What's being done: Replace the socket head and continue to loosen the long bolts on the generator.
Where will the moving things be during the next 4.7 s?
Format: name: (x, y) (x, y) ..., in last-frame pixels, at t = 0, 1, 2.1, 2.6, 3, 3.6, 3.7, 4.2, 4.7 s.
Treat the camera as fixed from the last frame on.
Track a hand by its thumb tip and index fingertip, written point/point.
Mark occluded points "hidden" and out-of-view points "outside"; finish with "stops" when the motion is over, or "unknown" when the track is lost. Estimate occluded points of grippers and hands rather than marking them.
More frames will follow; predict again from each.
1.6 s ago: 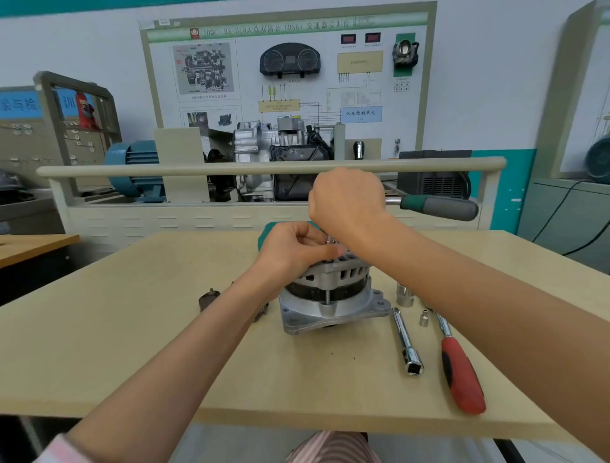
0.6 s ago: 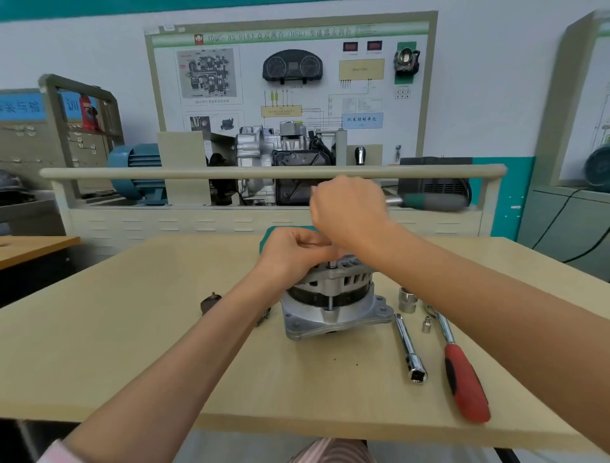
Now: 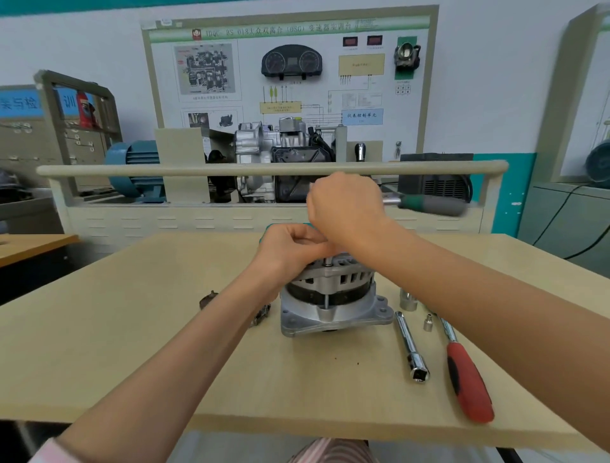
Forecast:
green-handled ratchet wrench with socket: (400, 200) (353, 188) (418, 193) (413, 259) (360, 257) (366, 260) stops
long bolt: (327, 287) (327, 290) (327, 289) (326, 282) (324, 253) (234, 287) (228, 297) (238, 307) (227, 312)
left hand: (341, 249)/(334, 243) (337, 248)/(334, 243) (337, 258)/(338, 254) (340, 248)/(331, 254) (335, 225)/(323, 235) (244, 257)/(241, 265) (248, 266)/(243, 275) (253, 278)/(245, 283) (239, 270)/(240, 278)
right hand: (313, 185)/(322, 201) (295, 186)/(311, 207) (329, 157)/(347, 175) (370, 204)/(382, 220) (361, 217)/(375, 231) (361, 215)/(379, 231) (362, 216)/(378, 230) (359, 215)/(376, 231) (359, 218)/(375, 234)

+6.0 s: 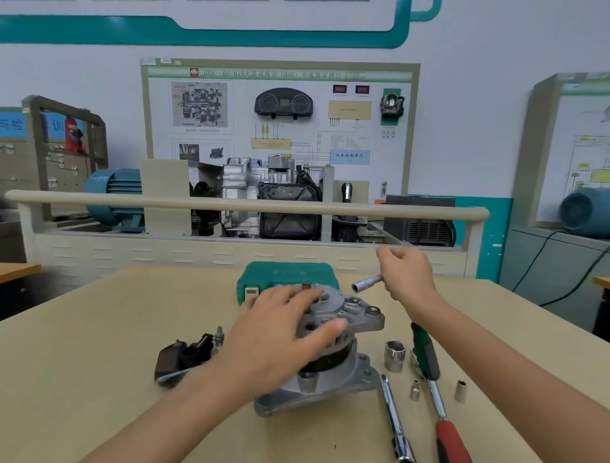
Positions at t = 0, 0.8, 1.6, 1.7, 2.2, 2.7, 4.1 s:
green-handled ratchet wrench with socket: (416, 323) (335, 291) (312, 257) (310, 264) (312, 262) (362, 269) (363, 274)
silver generator: (315, 350) (305, 344) (302, 350) (300, 350) (299, 348) (296, 352) (299, 348)
left hand: (343, 317)/(329, 279) (293, 288)/(317, 291) (292, 308)/(288, 323) (295, 309)/(310, 310) (298, 313)/(304, 317) (285, 321)/(287, 325) (264, 306)/(277, 311)
right hand: (380, 250)/(383, 269) (323, 240)/(342, 267) (254, 259)/(284, 275) (267, 251)/(294, 276) (263, 257)/(293, 273) (263, 249)/(272, 262) (259, 282)/(283, 255)

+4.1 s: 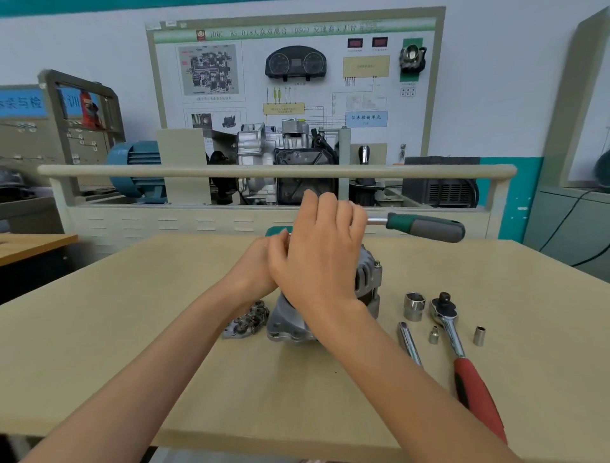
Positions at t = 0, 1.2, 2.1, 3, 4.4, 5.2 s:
green-handled ratchet wrench with socket: (386, 221) (321, 224) (314, 223) (289, 209) (305, 222) (282, 203)
long bolt: hidden (320, 302) (313, 300) (315, 301) (304, 298) (306, 298)
left hand: (290, 257)/(302, 262) (329, 263)/(327, 267) (317, 257)/(329, 255) (318, 262)/(324, 258) (309, 257)/(316, 263) (308, 258)/(315, 264)
right hand: (286, 231)/(307, 207) (323, 178)/(321, 218) (311, 177)/(312, 214) (312, 180)/(313, 200) (294, 187)/(295, 224) (299, 174)/(302, 212)

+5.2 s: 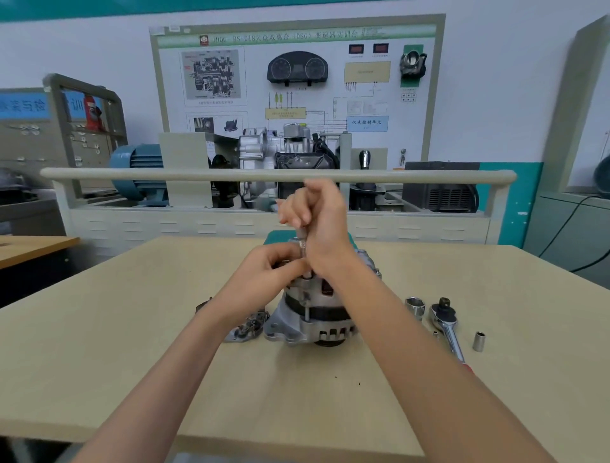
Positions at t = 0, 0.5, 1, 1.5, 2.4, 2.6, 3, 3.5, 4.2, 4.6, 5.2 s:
green-handled ratchet wrench with socket: (284, 209) (334, 201) (355, 206) (295, 214) (350, 209) (276, 209) (346, 205) (382, 236) (307, 212) (378, 221) (381, 230)
left hand: (309, 263)/(316, 269) (295, 265)/(303, 269) (295, 264)/(305, 253) (310, 267)/(318, 265) (300, 269)/(308, 269) (318, 267)/(321, 264) (297, 272)/(304, 274) (295, 263)/(293, 262) (315, 267)/(322, 264) (296, 258)/(294, 261) (293, 262)/(296, 265)
right hand: (301, 181)/(304, 218) (277, 206)/(279, 235) (276, 220)/(280, 233) (315, 180)/(303, 219) (285, 200)/(285, 230) (320, 179)/(323, 211) (283, 207)/(282, 226) (278, 234)/(293, 226) (311, 193)/(299, 203) (277, 226)/(292, 217) (289, 232)/(295, 222)

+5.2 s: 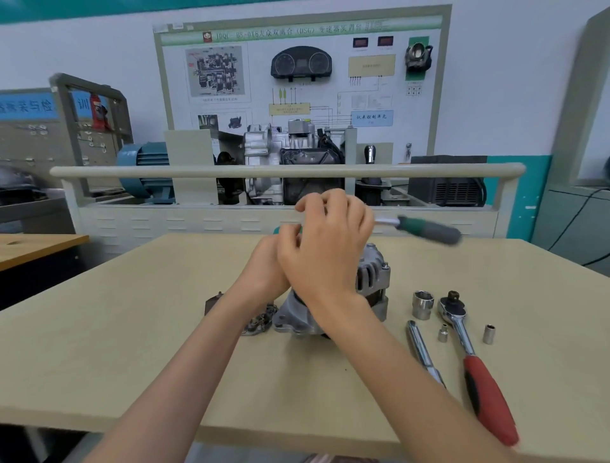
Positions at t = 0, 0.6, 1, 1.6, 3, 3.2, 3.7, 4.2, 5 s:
green-handled ratchet wrench with socket: (391, 221) (318, 199) (318, 191) (303, 203) hidden (376, 202) (390, 213) (339, 187) (332, 184)
left hand: (302, 255)/(305, 258) (324, 257)/(326, 254) (316, 266)/(320, 264) (321, 254)/(329, 254) (314, 264)/(317, 261) (308, 257)/(320, 253) (310, 246)/(314, 254) (308, 262)/(317, 254) (306, 266)/(315, 269)
right hand: (299, 224)/(304, 215) (296, 180)/(302, 219) (302, 183)/(297, 219) (329, 170)/(325, 211) (312, 183)/(299, 215) (295, 206)/(297, 220) (291, 205)/(302, 215) (291, 197)/(297, 223) (280, 184)/(288, 222)

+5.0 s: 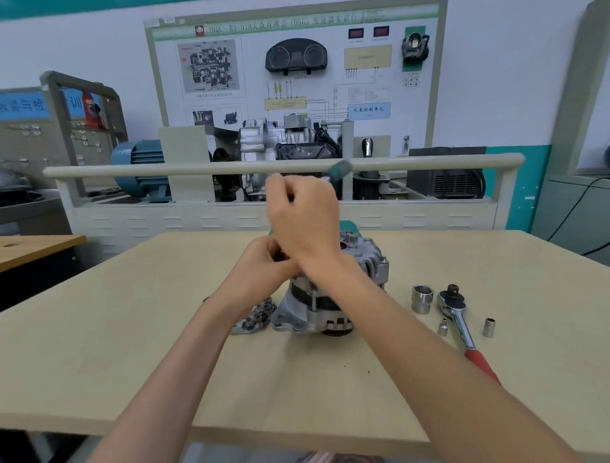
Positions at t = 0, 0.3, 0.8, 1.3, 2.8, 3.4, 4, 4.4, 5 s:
green-handled ratchet wrench with socket: (326, 179) (340, 178) (311, 201) (307, 202) (311, 201) (305, 196) (291, 198) (325, 196) (377, 193)
left hand: (302, 263)/(311, 266) (305, 259)/(315, 252) (314, 257)/(322, 249) (322, 258)/(326, 249) (321, 251)/(326, 244) (322, 252)/(328, 245) (323, 255)/(326, 247) (313, 258)/(321, 256) (300, 259)/(315, 248)
right hand: (273, 180)/(282, 219) (287, 197)/(290, 218) (311, 165)/(297, 204) (315, 157)/(306, 203) (308, 177)/(293, 202) (323, 154)/(316, 190) (323, 156)/(321, 187) (293, 169)/(297, 205) (298, 208)/(307, 186)

